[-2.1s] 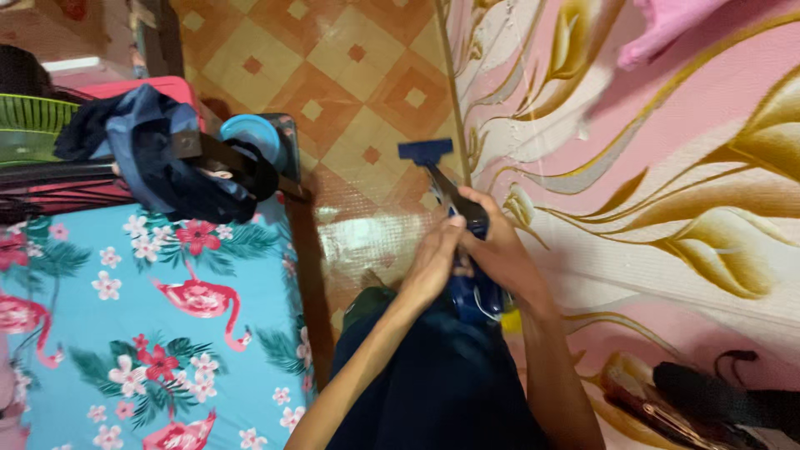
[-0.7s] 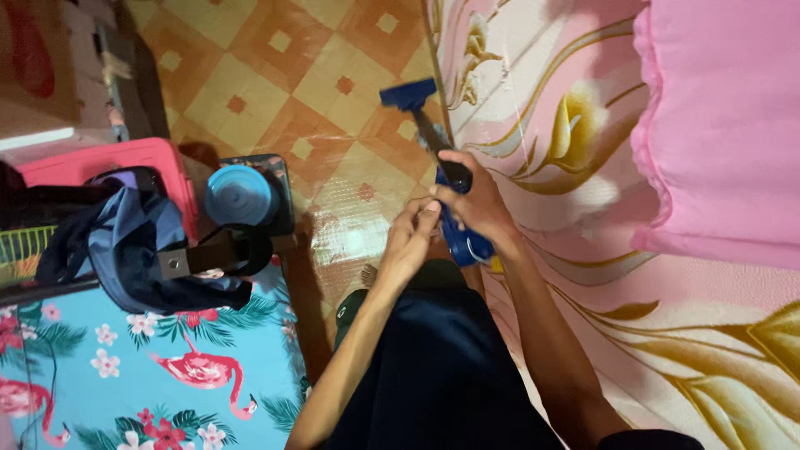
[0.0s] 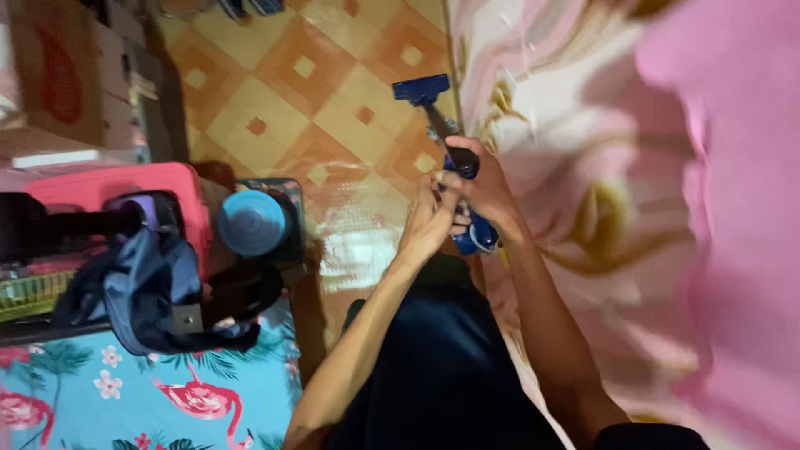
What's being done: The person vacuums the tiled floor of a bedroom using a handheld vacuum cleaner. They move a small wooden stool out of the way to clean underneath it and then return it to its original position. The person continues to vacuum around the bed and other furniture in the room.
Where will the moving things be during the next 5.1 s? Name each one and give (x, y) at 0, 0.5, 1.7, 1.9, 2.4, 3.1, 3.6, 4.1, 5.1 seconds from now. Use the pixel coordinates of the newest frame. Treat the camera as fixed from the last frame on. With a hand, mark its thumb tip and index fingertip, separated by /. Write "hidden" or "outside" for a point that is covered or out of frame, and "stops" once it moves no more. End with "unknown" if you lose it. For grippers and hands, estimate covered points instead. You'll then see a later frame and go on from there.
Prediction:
blue and black stick vacuum cleaner: (455, 150) (458, 56) outside outside (416, 14) outside (351, 42) (303, 25) outside
left hand: (459, 186)/(451, 177) (447, 101)/(437, 103) (418, 14)/(415, 15) (437, 23)/(431, 25) (461, 52)/(457, 67) (398, 14)/(397, 27) (387, 41)/(389, 57) (353, 44)/(355, 50) outside
right hand: (443, 178)/(453, 146) (453, 88)/(455, 50) outside (440, 6)/outside (453, 42)/(433, 19) (366, 8)/outside (399, 63)/(379, 29) (348, 49)/(310, 5) outside

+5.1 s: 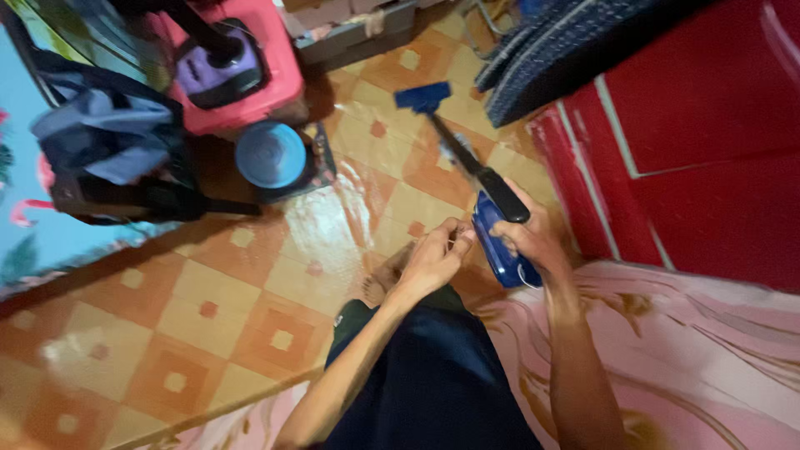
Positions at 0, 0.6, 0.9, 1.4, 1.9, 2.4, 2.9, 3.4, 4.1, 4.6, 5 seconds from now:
blue and black stick vacuum cleaner: (485, 180) (521, 170) (519, 139) (563, 132) (479, 131) (560, 108) (515, 122) (518, 106) (491, 117) (499, 127) (440, 166)
left hand: (472, 232)/(470, 232) (545, 231)/(540, 231) (545, 175)/(533, 185) (584, 139)/(580, 153) (490, 134)/(499, 147) (587, 90)/(600, 86) (529, 107)/(540, 104) (524, 90)/(535, 86) (511, 91)/(520, 84) (513, 98)/(533, 97) (448, 149)/(466, 154)
right hand: (494, 231)/(504, 176) (538, 218)/(532, 166) (534, 174)/(535, 132) (629, 158)/(591, 114) (515, 165)/(499, 112) (647, 107)/(584, 81) (589, 123)/(533, 106) (589, 104)/(533, 87) (570, 96)/(500, 95) (585, 100)/(510, 103) (500, 153)/(445, 147)

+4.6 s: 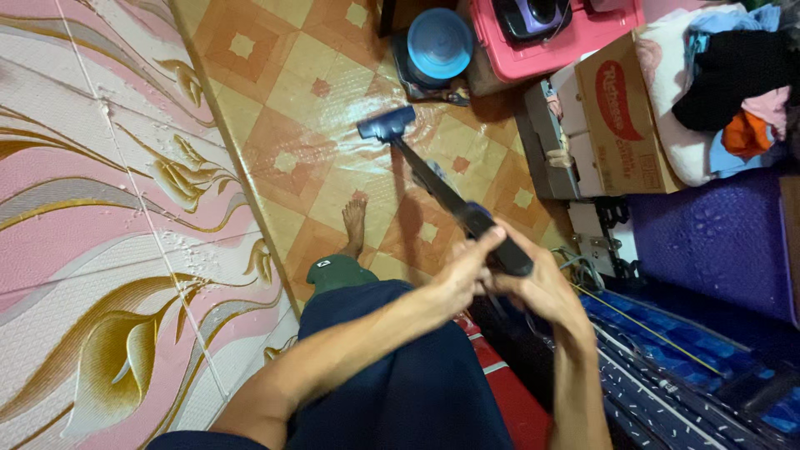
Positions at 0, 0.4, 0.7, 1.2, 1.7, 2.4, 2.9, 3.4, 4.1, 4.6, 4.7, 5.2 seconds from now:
blue and black stick vacuum cleaner: (469, 215) (429, 169) (455, 211) (424, 152) (344, 50) outside outside outside outside outside outside outside
left hand: (496, 231)/(495, 255) (447, 179)/(441, 201) (481, 238)/(490, 247) (455, 202)/(459, 200) (354, 84)/(352, 80) outside outside outside outside outside outside outside
right hand: (494, 287)/(492, 221) (442, 225)/(448, 175) (480, 281)/(479, 217) (440, 201)/(445, 147) (339, 89)/(356, 64) outside outside outside outside outside outside outside

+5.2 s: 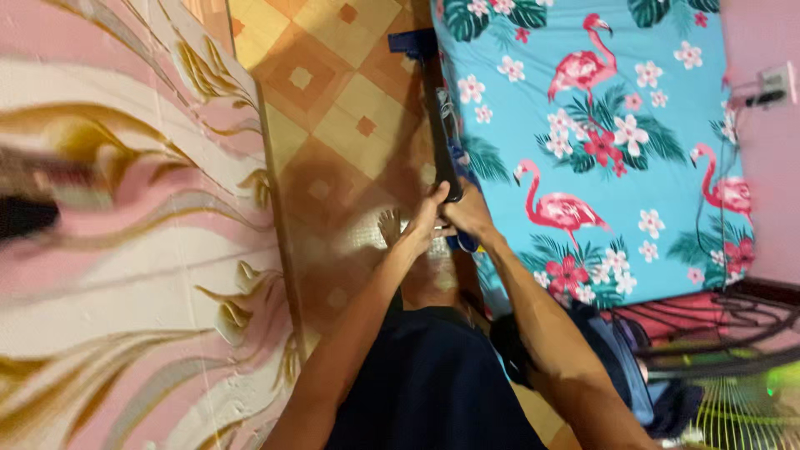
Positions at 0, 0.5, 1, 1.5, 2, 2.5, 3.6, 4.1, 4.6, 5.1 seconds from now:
blue and black stick vacuum cleaner: (445, 160) (432, 29) outside outside outside outside outside outside outside outside
left hand: (447, 183)/(450, 185) (397, 100)/(403, 106) (376, 41)/(384, 50) (447, 63)/(457, 60) (439, 54)/(448, 27) (388, 3)/outside (407, 30)/(418, 40) (346, 2)/(359, 10) outside/(410, 24) (390, 11)/(407, 30)
right hand: (440, 203)/(444, 189) (416, 62)/(428, 69) outside (450, 24)/(447, 7) outside outside outside outside (398, 6)/outside (372, 11)/outside

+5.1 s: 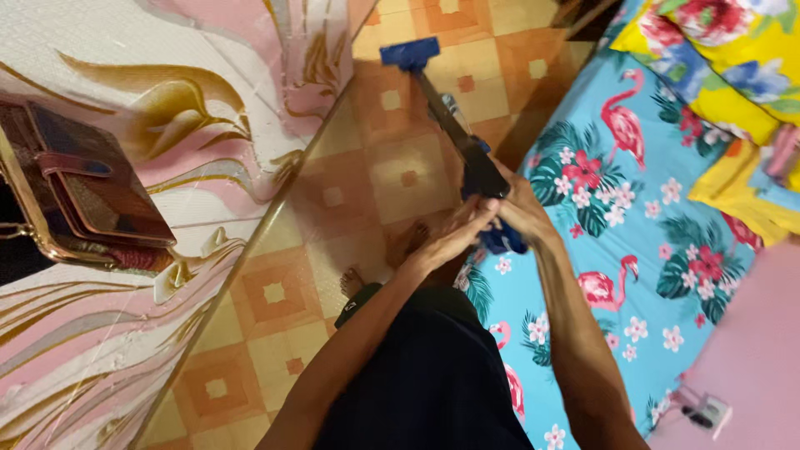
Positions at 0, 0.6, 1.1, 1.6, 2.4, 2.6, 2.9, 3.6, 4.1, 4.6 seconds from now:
blue and black stick vacuum cleaner: (472, 157) (440, 136) (441, 225) (402, 189) (294, 260) (252, 316) (166, 406) (218, 360) outside (318, 326)
left hand: (492, 206)/(494, 210) (449, 157)/(450, 158) (466, 252)/(461, 252) (411, 231)/(405, 214) (280, 314)/(267, 279) (220, 385)/(216, 340) outside/(113, 436) (172, 435)/(183, 388) outside (291, 382)/(301, 341)
right hand: (480, 195)/(477, 163) (437, 171)/(444, 134) (447, 275)/(448, 231) (382, 223)/(397, 207) (325, 260)/(307, 215) (282, 305)/(268, 267) (220, 377)/(197, 343) (257, 338)/(246, 313) (206, 423)/(201, 392) (338, 311)/(338, 281)

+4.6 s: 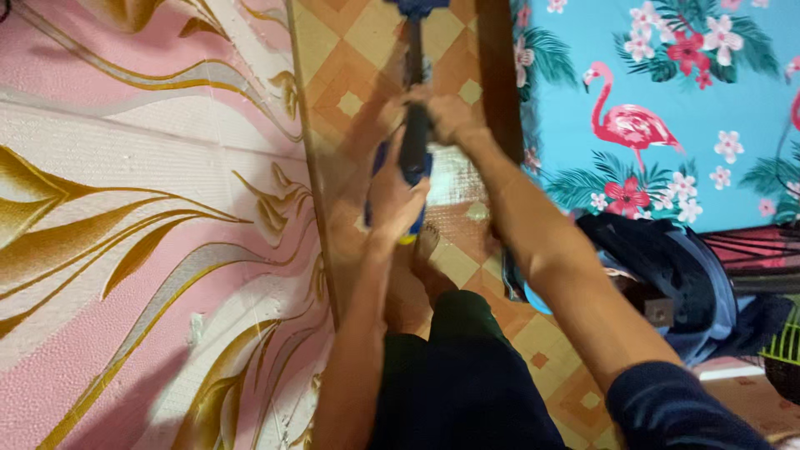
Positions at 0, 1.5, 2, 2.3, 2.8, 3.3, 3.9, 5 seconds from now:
blue and black stick vacuum cleaner: (414, 135) (469, 166) (442, 254) (381, 333) (425, 325) (541, 335) (483, 393) outside
left hand: (424, 178)/(404, 126) (460, 208)/(444, 171) (435, 305)/(428, 264) (363, 408)/(363, 377) (422, 377)/(413, 357) (484, 346)/(499, 335) (451, 347)/(459, 364) (510, 417)/(527, 419)
right hand: (424, 132)/(403, 100) (487, 193)/(490, 181) (457, 274)/(438, 222) (396, 343)/(392, 306) (423, 338)/(420, 342) (526, 372)/(526, 367) outside outside

